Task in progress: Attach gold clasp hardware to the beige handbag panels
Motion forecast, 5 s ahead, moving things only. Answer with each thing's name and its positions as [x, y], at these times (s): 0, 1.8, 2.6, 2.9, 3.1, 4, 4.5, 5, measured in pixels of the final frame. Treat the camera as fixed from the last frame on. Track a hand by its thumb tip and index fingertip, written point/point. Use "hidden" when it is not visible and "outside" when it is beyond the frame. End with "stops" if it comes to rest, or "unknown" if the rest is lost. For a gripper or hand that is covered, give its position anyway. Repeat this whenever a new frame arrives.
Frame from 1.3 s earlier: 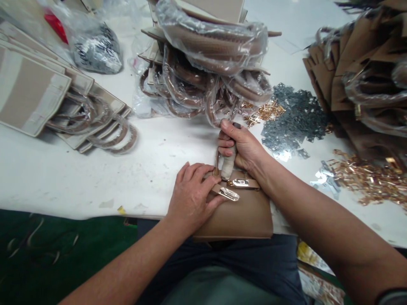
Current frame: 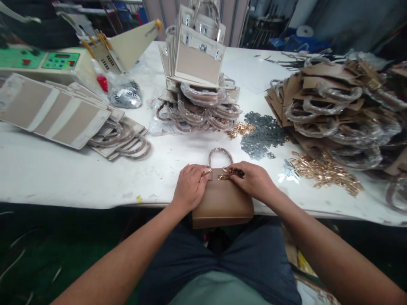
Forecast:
beige handbag panel with gold clasp: [223, 200] hidden [271, 237] [269, 230] [273, 237] [265, 239] [266, 238] [277, 241]
tape-wrapped hand tool: [238, 173] hidden [252, 179] [275, 208] [256, 207] [212, 206] [225, 222] [273, 211]

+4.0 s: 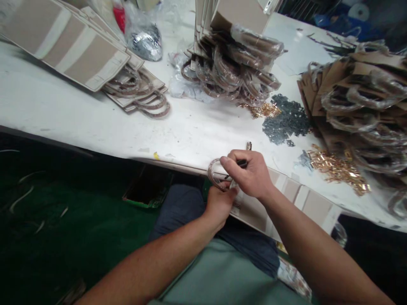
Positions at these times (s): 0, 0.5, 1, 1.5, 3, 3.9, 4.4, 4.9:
beige handbag panel with gold clasp: [277, 208] [276, 207] [286, 211] [285, 211] [275, 206] [273, 199] stops
tape-wrapped hand tool: [240, 166] [258, 179] [297, 183] [256, 177] [262, 171] [282, 150] stops
left hand: [243, 185]/[239, 187] [242, 187]/[240, 187] [247, 189]/[242, 188] [221, 185]/[203, 164] [236, 180]/[247, 161] stops
right hand: [222, 158]/[237, 175] [273, 168]/[277, 190] [274, 167]/[276, 186] [253, 172]/[249, 170] [259, 166]/[253, 163] [282, 152]/[277, 141] stops

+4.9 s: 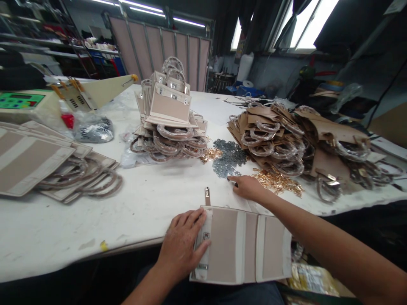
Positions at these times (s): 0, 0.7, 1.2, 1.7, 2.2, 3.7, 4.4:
beige handbag panel with gold clasp: [242, 246] [242, 245] [242, 258] [240, 261] [241, 258] [244, 250] [240, 251]
tape-wrapped hand tool: [235, 185] [236, 179] [234, 239] [239, 244] [239, 244] [227, 206] [217, 211]
small silver backing plate: hidden [232, 184] [209, 215] [209, 216] [210, 216] [211, 213] [210, 221]
left hand: [204, 238]/[207, 213] [206, 241]/[208, 215] [209, 243]/[207, 214] [210, 244]/[205, 214] [210, 244]/[205, 213] [208, 215]/[206, 215] [207, 215]/[206, 215]
right hand: [236, 186]/[229, 177] [234, 184]/[232, 183] [213, 212]/[214, 216] [214, 216]/[217, 223] [216, 216]/[219, 223] [237, 179]/[236, 189] [218, 181]/[225, 198]

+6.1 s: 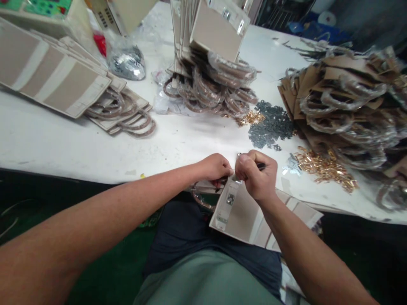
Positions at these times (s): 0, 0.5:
tape-wrapped hand tool: [254, 168] [261, 176]
right hand: [247, 155]/[255, 176] [258, 157]/[265, 178]

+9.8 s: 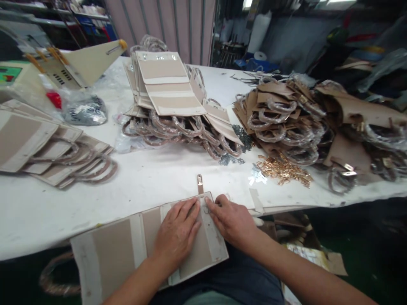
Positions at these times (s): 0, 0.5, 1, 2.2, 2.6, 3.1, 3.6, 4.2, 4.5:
dark square metal washer: hidden hidden [239, 159] [201, 203] [204, 221] [212, 231] [211, 227] [207, 228] [208, 229]
right hand: [214, 214]/[205, 200] [221, 197]/[216, 190] [242, 162]/[240, 161] [205, 205]/[200, 208] [207, 220]/[199, 219] [214, 228]/[213, 228] [212, 226]/[210, 224] [253, 184]/[249, 183] [255, 186]/[252, 187]

